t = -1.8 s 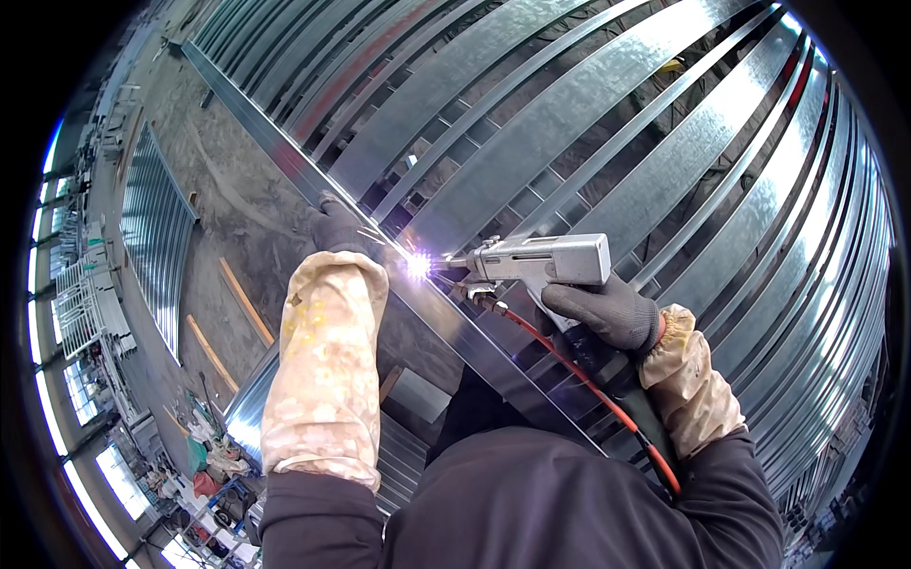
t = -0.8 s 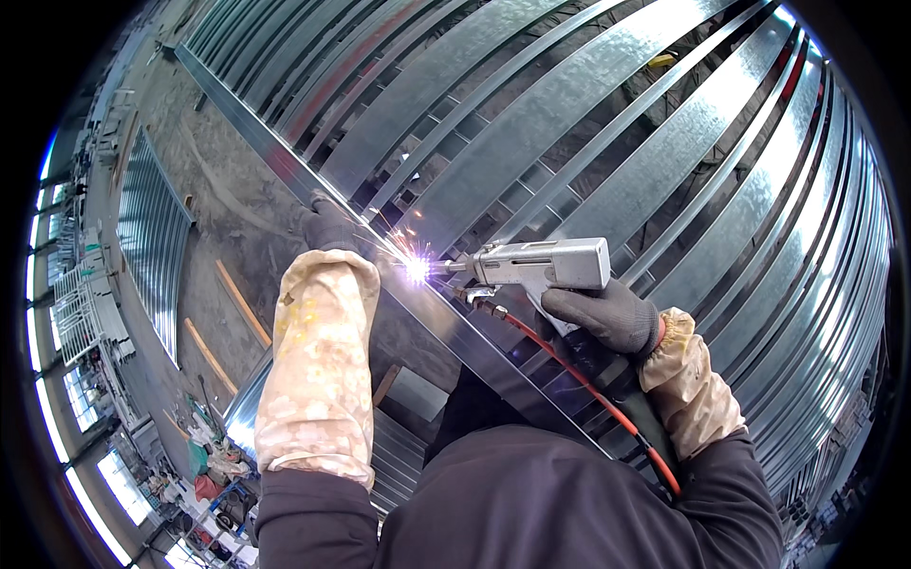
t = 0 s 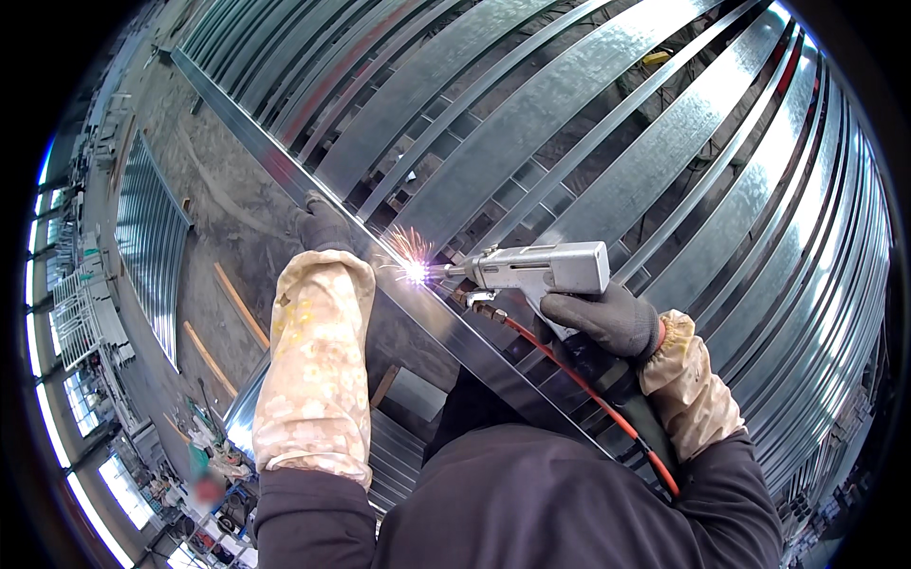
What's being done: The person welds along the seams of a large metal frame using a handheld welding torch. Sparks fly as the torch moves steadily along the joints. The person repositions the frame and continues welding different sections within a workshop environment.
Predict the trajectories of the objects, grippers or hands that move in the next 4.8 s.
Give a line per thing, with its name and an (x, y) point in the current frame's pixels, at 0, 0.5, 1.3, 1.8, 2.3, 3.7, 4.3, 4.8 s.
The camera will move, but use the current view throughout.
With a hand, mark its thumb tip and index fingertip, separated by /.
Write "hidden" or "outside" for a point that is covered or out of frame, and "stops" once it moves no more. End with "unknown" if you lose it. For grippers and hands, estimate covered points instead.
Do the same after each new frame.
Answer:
silver handheld welding torch with hose: (545, 273) (545, 273) hidden hidden hidden (564, 292) (563, 291) (568, 298)
left hand: (307, 192)/(299, 211) (309, 187)/(302, 205) (318, 178)/(317, 191) (319, 178)/(316, 191) (394, 292)/(386, 292) (420, 299)/(399, 300) stops

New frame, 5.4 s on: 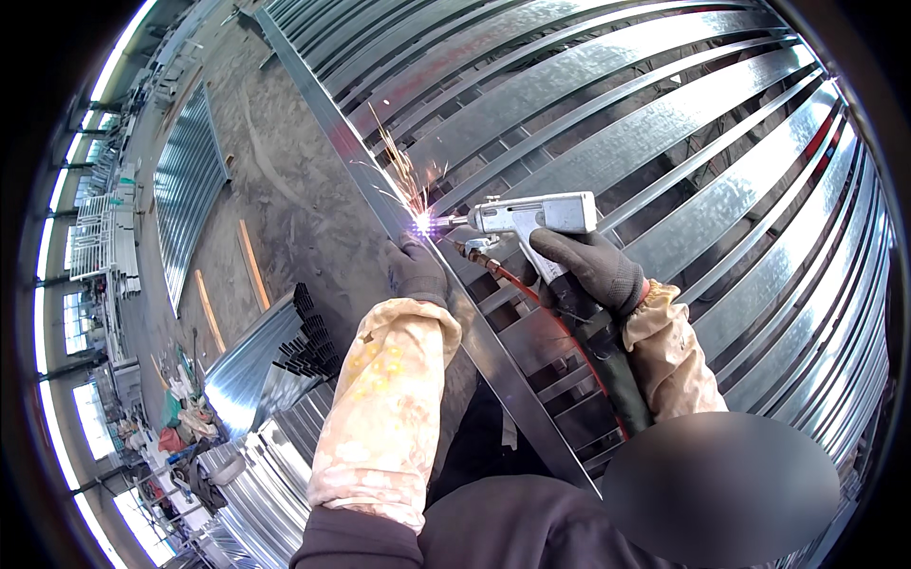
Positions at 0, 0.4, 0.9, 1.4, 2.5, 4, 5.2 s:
silver handheld welding torch with hose: (535, 222) (558, 234) (555, 245) (555, 247) (563, 261) (574, 280) (584, 296)
right hand: (539, 235)/(524, 245) (564, 249)/(547, 260) (563, 259)/(547, 264) (560, 262)/(545, 269) (569, 277)/(552, 286) (580, 298)/(565, 309) (589, 316)/(572, 320)

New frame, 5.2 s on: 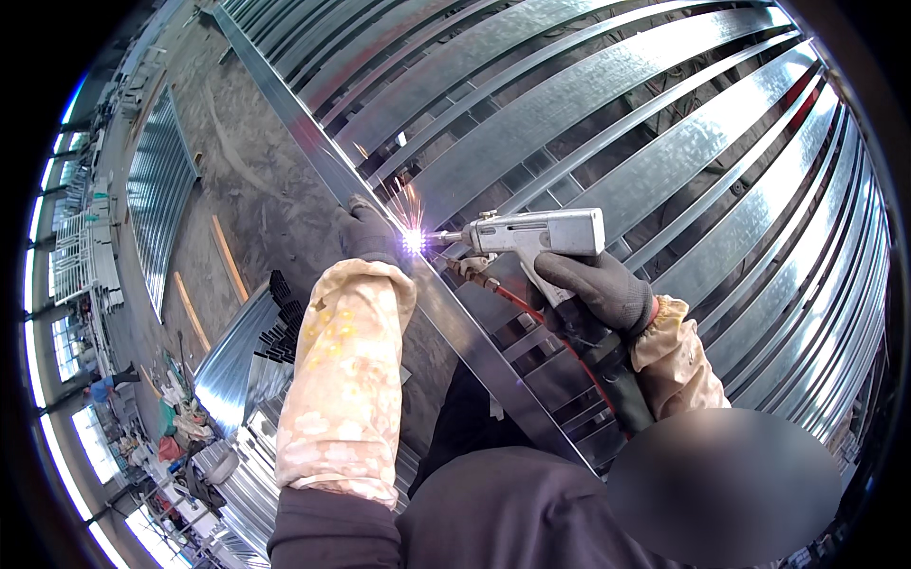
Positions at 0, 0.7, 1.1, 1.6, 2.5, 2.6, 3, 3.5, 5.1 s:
silver handheld welding torch with hose: (537, 240) (550, 246) (561, 265) (563, 266) (569, 277) (567, 279) (585, 292) (588, 305) (592, 318)
right hand: (543, 260)/(529, 268) (562, 262)/(538, 272) (571, 281)/(548, 286) (570, 284)/(549, 293) (577, 300)/(554, 289) (578, 299)/(556, 288) (592, 318)/(569, 310) (595, 328)/(579, 341) (598, 345)/(580, 344)

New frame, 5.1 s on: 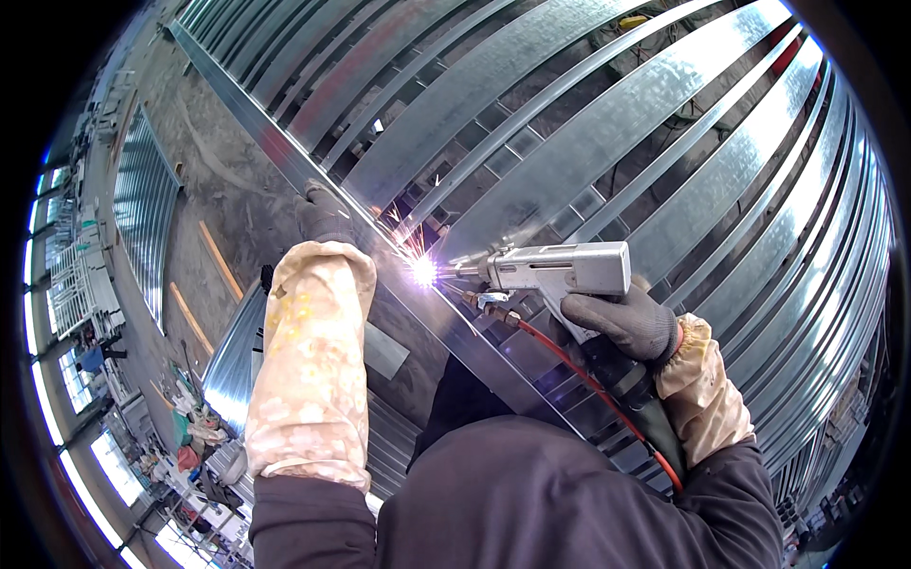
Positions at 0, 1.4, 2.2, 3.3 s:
silver handheld welding torch with hose: (559, 276) (572, 293) (581, 302) (590, 314)
right hand: (568, 306)/(551, 305) (584, 323)/(580, 337) (590, 330)/(581, 339) (598, 342)/(578, 341)

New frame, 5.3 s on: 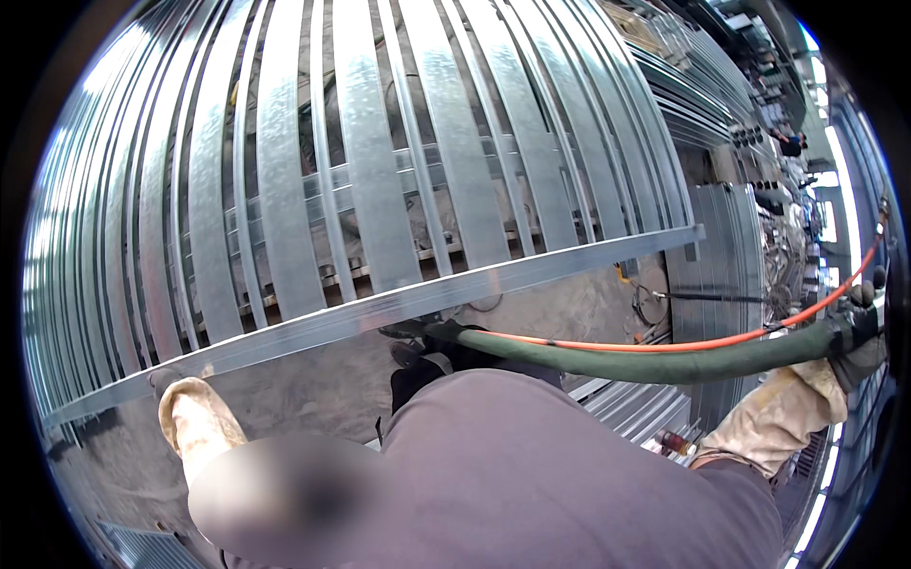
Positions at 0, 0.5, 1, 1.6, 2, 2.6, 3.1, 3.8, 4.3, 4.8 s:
silver handheld welding torch with hose: (874, 292) (824, 147) outside (302, 201) (291, 227) (289, 228) (291, 227) (301, 228) (317, 220) (323, 222)
left hand: (155, 357)/(167, 368) (168, 373)/(179, 386) (454, 243)/(420, 228) (410, 196)/(408, 188) (377, 210)/(390, 209) (377, 208)/(391, 208) (375, 213)/(395, 206) (385, 216)/(401, 207) (410, 200)/(419, 192) (414, 205)/(421, 192)

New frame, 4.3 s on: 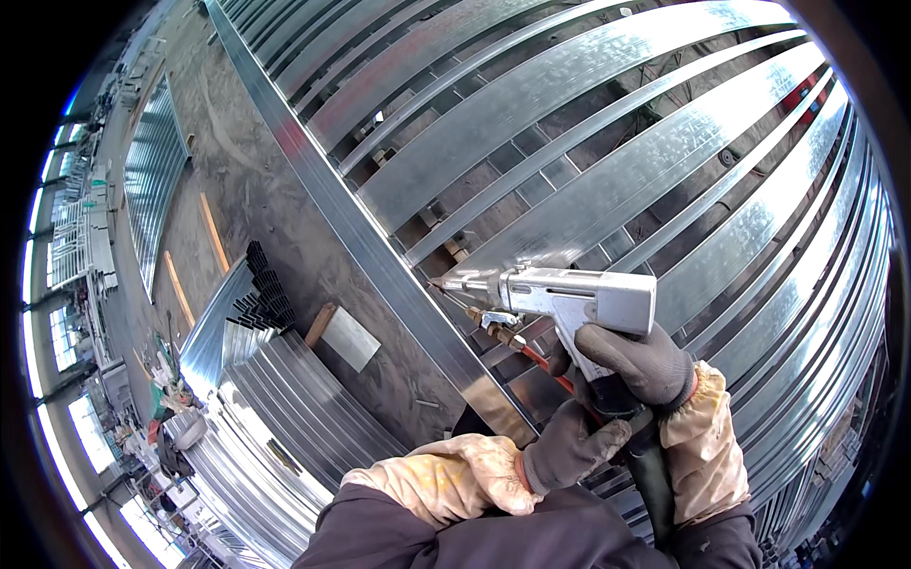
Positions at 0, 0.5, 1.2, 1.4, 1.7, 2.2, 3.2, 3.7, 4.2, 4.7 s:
silver handheld welding torch with hose: (574, 303) (573, 311) (573, 315) (575, 318) (577, 322) (582, 330) (591, 347) (595, 353) (599, 359) (601, 365)
left hand: (625, 424)/(636, 408) (620, 429)/(636, 408) (627, 433)/(631, 393) (622, 432)/(633, 401) (626, 446)/(619, 391) (629, 441)/(638, 420) (637, 452)/(650, 432) (638, 458)/(649, 428) (641, 463)/(650, 434) (642, 466)/(644, 430)
right hand: (584, 332)/(563, 340) (580, 345)/(567, 351) (580, 353)/(565, 331) (584, 351)/(569, 352) (587, 354)/(571, 359) (594, 362)/(574, 358) (601, 382)/(581, 369) (605, 388)/(588, 389) (609, 394)/(592, 394) (613, 400)/(589, 387)

